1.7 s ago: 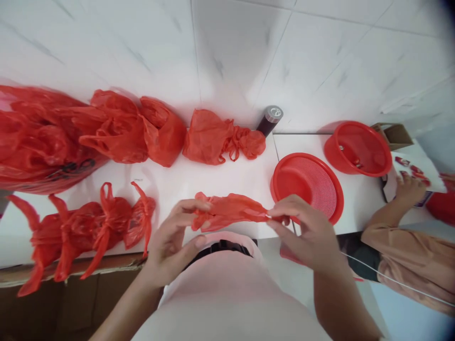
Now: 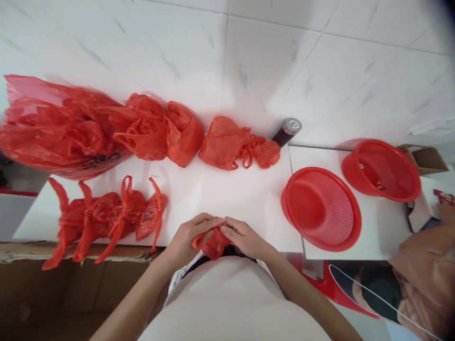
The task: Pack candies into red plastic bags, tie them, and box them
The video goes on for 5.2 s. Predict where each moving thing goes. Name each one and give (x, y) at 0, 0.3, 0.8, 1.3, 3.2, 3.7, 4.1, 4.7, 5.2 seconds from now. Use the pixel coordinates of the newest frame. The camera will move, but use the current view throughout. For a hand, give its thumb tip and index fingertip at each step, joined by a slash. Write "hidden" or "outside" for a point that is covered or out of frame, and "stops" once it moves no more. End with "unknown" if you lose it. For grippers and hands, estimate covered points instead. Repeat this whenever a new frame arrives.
red plastic candy bag: (213, 242) (215, 223) (219, 213) (223, 212) (21, 216) (46, 222) stops
red plastic candy bag: (267, 153) (267, 153) (267, 153) (267, 153) (267, 153) (267, 153) (268, 154) (253, 187) (245, 203)
left hand: (212, 231)/(226, 220) (191, 234)/(200, 232) (203, 223)/(207, 216) (207, 211)/(212, 210) (16, 217)/(10, 223) (162, 196)/(161, 189) (199, 202)/(202, 199) (224, 202)/(218, 189) (213, 203)/(209, 203)
right hand: (221, 228)/(218, 237) (253, 203)/(255, 214) (235, 210)/(241, 209) (241, 210)/(241, 212) (248, 219)/(247, 219) (254, 209)/(253, 208) (262, 170)/(261, 164) (257, 187)/(258, 188) (282, 195)/(281, 200)

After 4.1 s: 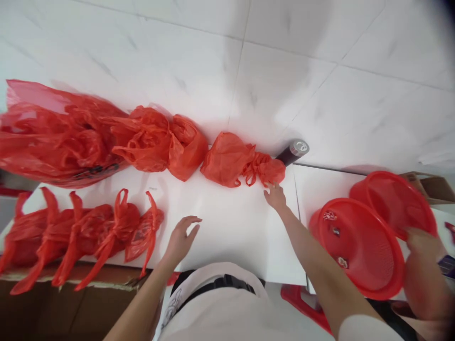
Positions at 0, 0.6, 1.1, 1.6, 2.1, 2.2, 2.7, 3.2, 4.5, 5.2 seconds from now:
red plastic candy bag: (273, 172) (257, 211) (249, 233) (233, 247) (264, 230) (259, 245) (274, 268) (258, 259) (252, 247) (251, 250)
red plastic mesh basket: (358, 246) (358, 246) (358, 246) (358, 246) (358, 246) (358, 246) (353, 244) (315, 229) stops
handful of red wrapped candies: (329, 216) (329, 216) (329, 216) (329, 216) (329, 216) (329, 216) (329, 216) (304, 207) (254, 247) (260, 248)
left hand: (198, 226)/(202, 222) (225, 228)/(219, 211) (213, 232)/(208, 230) (229, 255)/(227, 252) (218, 241)/(219, 221) (225, 242)/(225, 226) (238, 246)/(237, 233) (231, 244)/(228, 232) (225, 233)/(223, 221) (223, 234)/(221, 223)
right hand: (266, 191)/(266, 183) (261, 213)/(263, 213) (289, 228)/(287, 232) (230, 247)/(229, 256) (282, 246)/(281, 250) (287, 263)/(285, 267) (315, 239)/(319, 234) (306, 206)/(321, 205) (249, 252)/(251, 246) (261, 248)/(260, 235)

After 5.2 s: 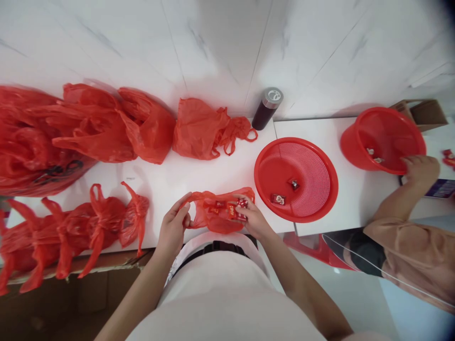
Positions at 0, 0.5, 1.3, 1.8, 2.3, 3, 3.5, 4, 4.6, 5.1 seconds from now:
red plastic candy bag: (222, 211) (221, 212) (224, 209) (223, 207) (221, 208) (214, 214) (217, 212) (213, 219) (195, 234) (187, 252)
handful of red wrapped candies: (236, 208) (240, 210) (221, 207) (221, 207) (221, 207) (221, 207) (219, 210) (218, 216) (192, 233) hidden
dark wrapped candy: (294, 184) (294, 184) (294, 186) hidden hidden (231, 217) hidden hidden hidden hidden
red and white wrapped candy: (279, 200) (279, 200) (279, 200) (279, 200) (278, 190) (228, 219) hidden hidden hidden hidden
left hand: (191, 203)/(192, 194) (191, 203)/(191, 194) (192, 204)/(186, 193) (189, 205)/(178, 195) (191, 211)/(189, 206) (190, 218)/(187, 206) (187, 225)/(185, 211) (173, 229)/(174, 232) (145, 247)/(150, 250) (211, 271)/(214, 272)
right hand: (235, 208)/(236, 197) (239, 206)/(239, 197) (291, 186)/(292, 178) (277, 198)/(276, 196) (277, 189)/(280, 189) (247, 196)/(234, 196) (239, 214)/(235, 199) (246, 212)/(248, 213) (260, 220)/(266, 230) (177, 314)/(186, 304)

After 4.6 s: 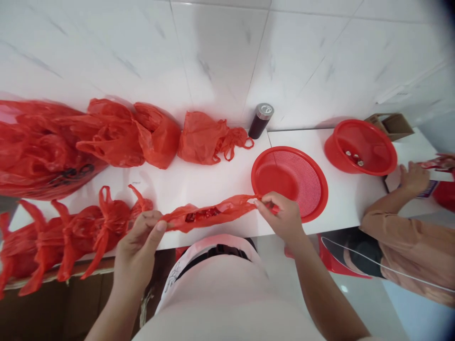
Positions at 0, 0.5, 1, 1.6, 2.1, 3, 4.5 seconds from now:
red plastic candy bag: (206, 214) (200, 227) (202, 224) (205, 223) (202, 225) (179, 224) (205, 237)
left hand: (164, 224)/(168, 228) (219, 249)/(222, 251) (200, 214)/(203, 229) (199, 227)/(206, 232) (183, 220)/(192, 220) (194, 233)/(210, 242) (185, 228)/(182, 243)
right hand: (261, 203)/(266, 211) (198, 263)/(204, 259) (222, 223)/(214, 215) (208, 210)/(193, 207) (232, 199)/(235, 212) (198, 238)/(199, 224) (227, 216)/(218, 215)

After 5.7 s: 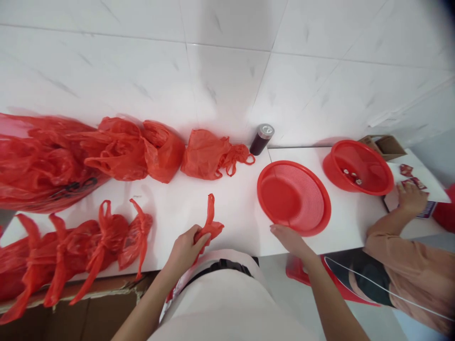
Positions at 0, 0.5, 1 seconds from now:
red plastic candy bag: (208, 230) (195, 249) (84, 335)
red plastic mesh basket: (294, 198) (293, 177) (293, 177)
left hand: (208, 232)/(207, 242) (193, 261)/(192, 256) outside/(81, 337)
right hand: (274, 227)/(271, 225) (210, 250)/(208, 235) (151, 258)/(150, 258)

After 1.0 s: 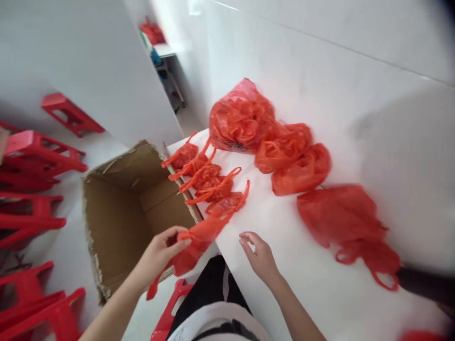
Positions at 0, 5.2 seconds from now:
left hand: (191, 239)/(191, 238) (165, 165)/(165, 161)
right hand: (242, 242)/(238, 238) (209, 239)/(205, 222)

